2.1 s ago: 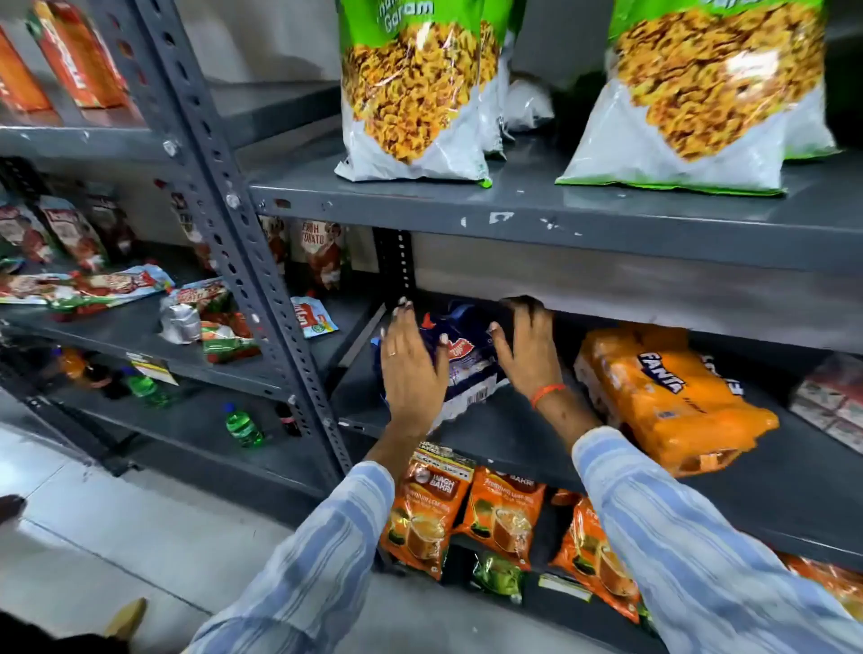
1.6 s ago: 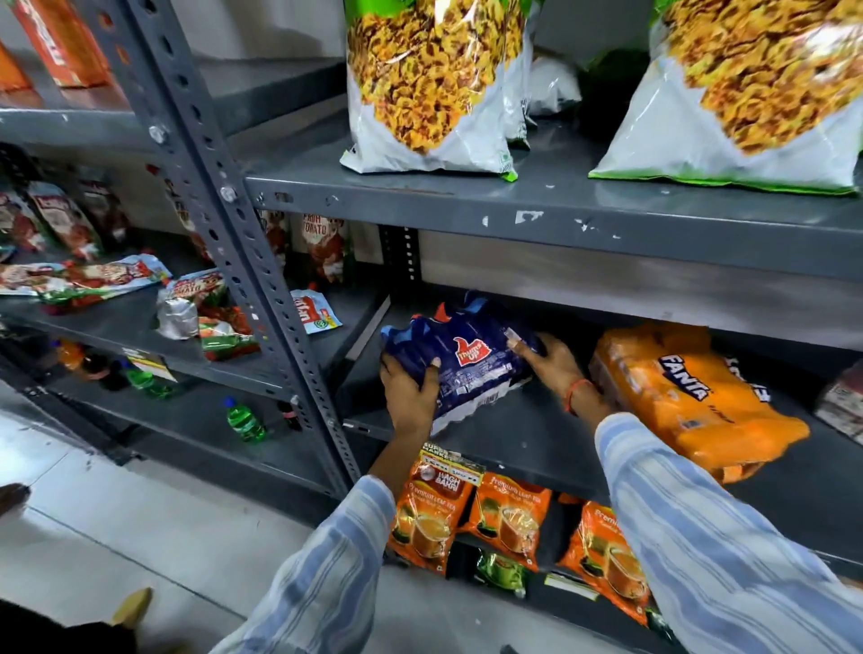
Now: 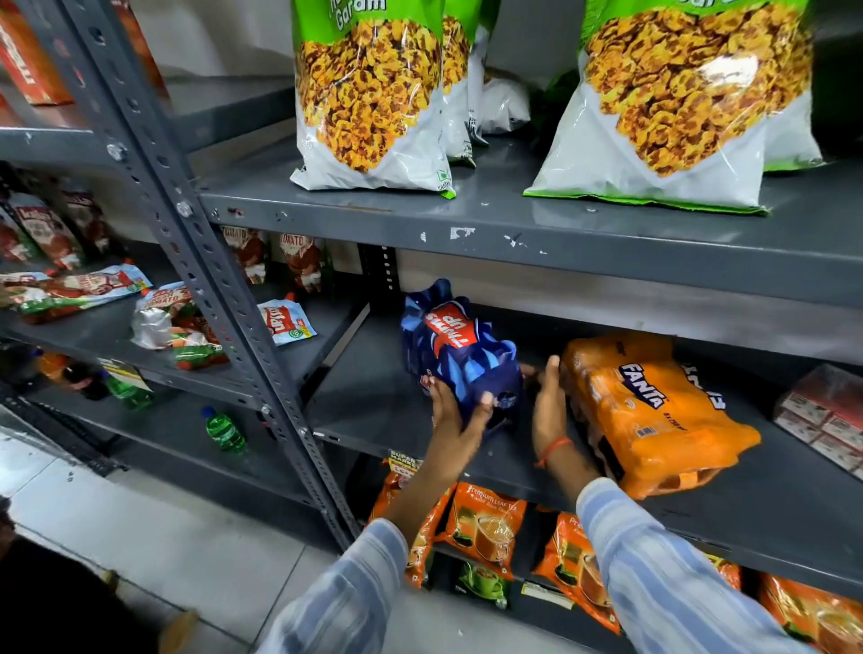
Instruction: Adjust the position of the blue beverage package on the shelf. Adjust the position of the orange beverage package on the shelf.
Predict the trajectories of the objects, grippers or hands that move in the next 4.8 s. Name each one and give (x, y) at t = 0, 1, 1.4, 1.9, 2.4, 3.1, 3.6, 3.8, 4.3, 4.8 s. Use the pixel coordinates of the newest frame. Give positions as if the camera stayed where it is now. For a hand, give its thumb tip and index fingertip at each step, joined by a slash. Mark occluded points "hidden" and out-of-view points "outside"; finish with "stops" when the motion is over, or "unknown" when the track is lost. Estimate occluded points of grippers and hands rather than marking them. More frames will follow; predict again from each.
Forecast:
blue Thums Up bottle pack: (461, 356) (445, 354) (437, 348) (415, 380) (454, 393) (442, 391) stops
orange Fanta bottle pack: (654, 410) (654, 410) (654, 410) (654, 410) (654, 410) (654, 410) (655, 412) (665, 408) (675, 408) (676, 414)
left hand: (486, 395)/(441, 368) (410, 365)/(382, 333) (394, 352)/(382, 336) (365, 378)/(356, 358) (399, 393)/(388, 373) (624, 380)/(570, 325) (600, 361)/(580, 353) (600, 381)/(596, 370) (614, 448)/(565, 411) (666, 480)/(606, 432)
right hand: (538, 388)/(508, 396) (503, 343)/(524, 333) (481, 347)/(502, 331) (465, 396)/(491, 369) (508, 415)/(530, 388) (659, 422)/(684, 394) (681, 426)/(696, 435) (707, 424)/(724, 413) (732, 455)/(775, 380) (786, 415)/(764, 393)

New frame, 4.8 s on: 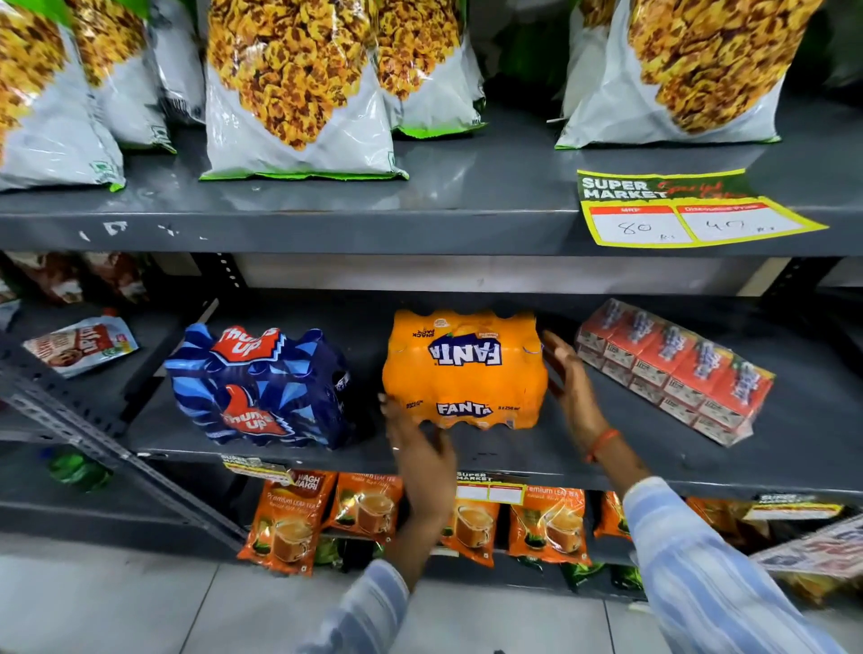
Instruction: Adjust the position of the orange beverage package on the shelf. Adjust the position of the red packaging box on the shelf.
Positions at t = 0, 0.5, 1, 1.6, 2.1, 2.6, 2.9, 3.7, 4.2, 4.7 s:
orange Fanta bottle pack: (465, 368) (473, 372) (465, 365) (458, 366) (456, 382) (450, 392) (447, 394) (440, 397) stops
red juice carton multipack: (674, 369) (674, 369) (674, 369) (674, 369) (674, 369) (674, 369) (674, 369) (674, 369) (672, 367) (653, 378)
left hand: (461, 429)/(408, 396) (564, 466)/(492, 410) (430, 410)/(409, 395) (449, 409)/(397, 373) (402, 411)/(386, 391) (392, 419)/(378, 397) (388, 419)/(375, 398) (455, 398)/(387, 367) (635, 369)/(596, 327) (603, 380)/(577, 362)
right hand: (545, 352)/(540, 335) (577, 346)/(545, 360) (534, 406)/(490, 407) (531, 347)/(525, 351) (519, 389)/(518, 381) (517, 399)/(517, 389) (512, 403)/(514, 394) (542, 398)/(550, 375) (705, 390)/(741, 399) (720, 422)/(744, 385)

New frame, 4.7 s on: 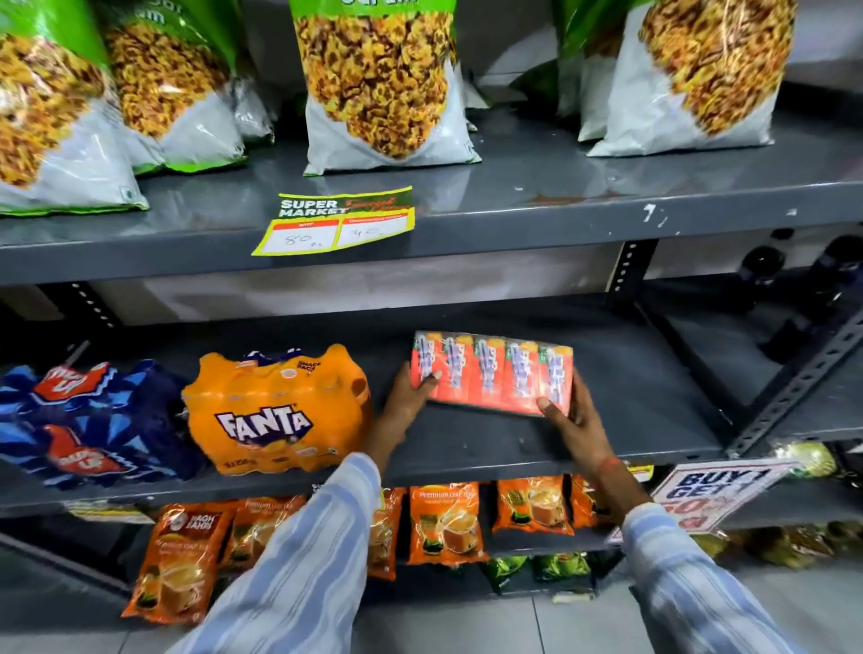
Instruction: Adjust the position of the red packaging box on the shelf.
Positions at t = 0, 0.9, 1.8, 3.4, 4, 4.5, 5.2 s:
red juice carton multipack: (491, 373) (486, 400) (476, 379) (471, 418) (546, 410) (554, 412) (555, 414)
left hand: (441, 380)/(425, 366) (579, 479)/(512, 421) (474, 426)/(436, 393) (394, 455)/(382, 439) (471, 442)/(464, 425) (476, 444)/(467, 426) (475, 440)/(445, 406)
right hand: (540, 406)/(562, 370) (597, 379)/(554, 386) (541, 403)/(497, 417) (559, 436)/(554, 428) (632, 404)/(632, 401) (640, 411)/(640, 407) (588, 445)/(598, 442)

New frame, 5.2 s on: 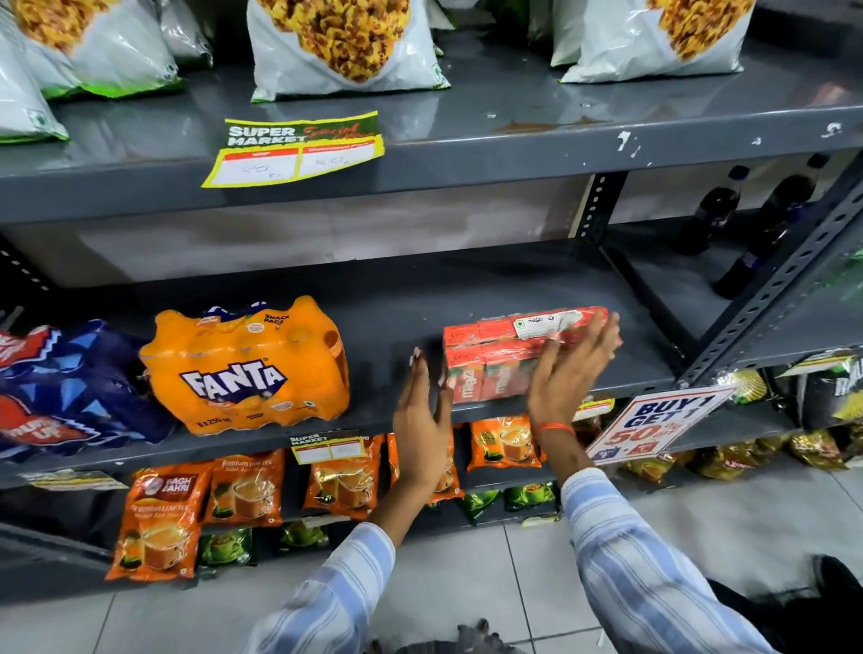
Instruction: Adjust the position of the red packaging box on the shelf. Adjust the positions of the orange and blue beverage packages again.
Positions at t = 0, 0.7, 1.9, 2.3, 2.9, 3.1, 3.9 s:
blue Thums Up bottle pack: (70, 388) (70, 388) (70, 388) (70, 388) (70, 388) (70, 388) (130, 377)
orange Fanta bottle pack: (247, 367) (237, 369) (306, 365) stops
left hand: (449, 383)/(418, 352) (191, 402)/(165, 388) (261, 392)/(244, 392) (263, 388)/(247, 393) (193, 376)/(140, 344) (43, 389)/outside (66, 423)/outside
right hand: (555, 382)/(564, 379) (284, 371)/(324, 343) (357, 369)/(389, 343) unknown

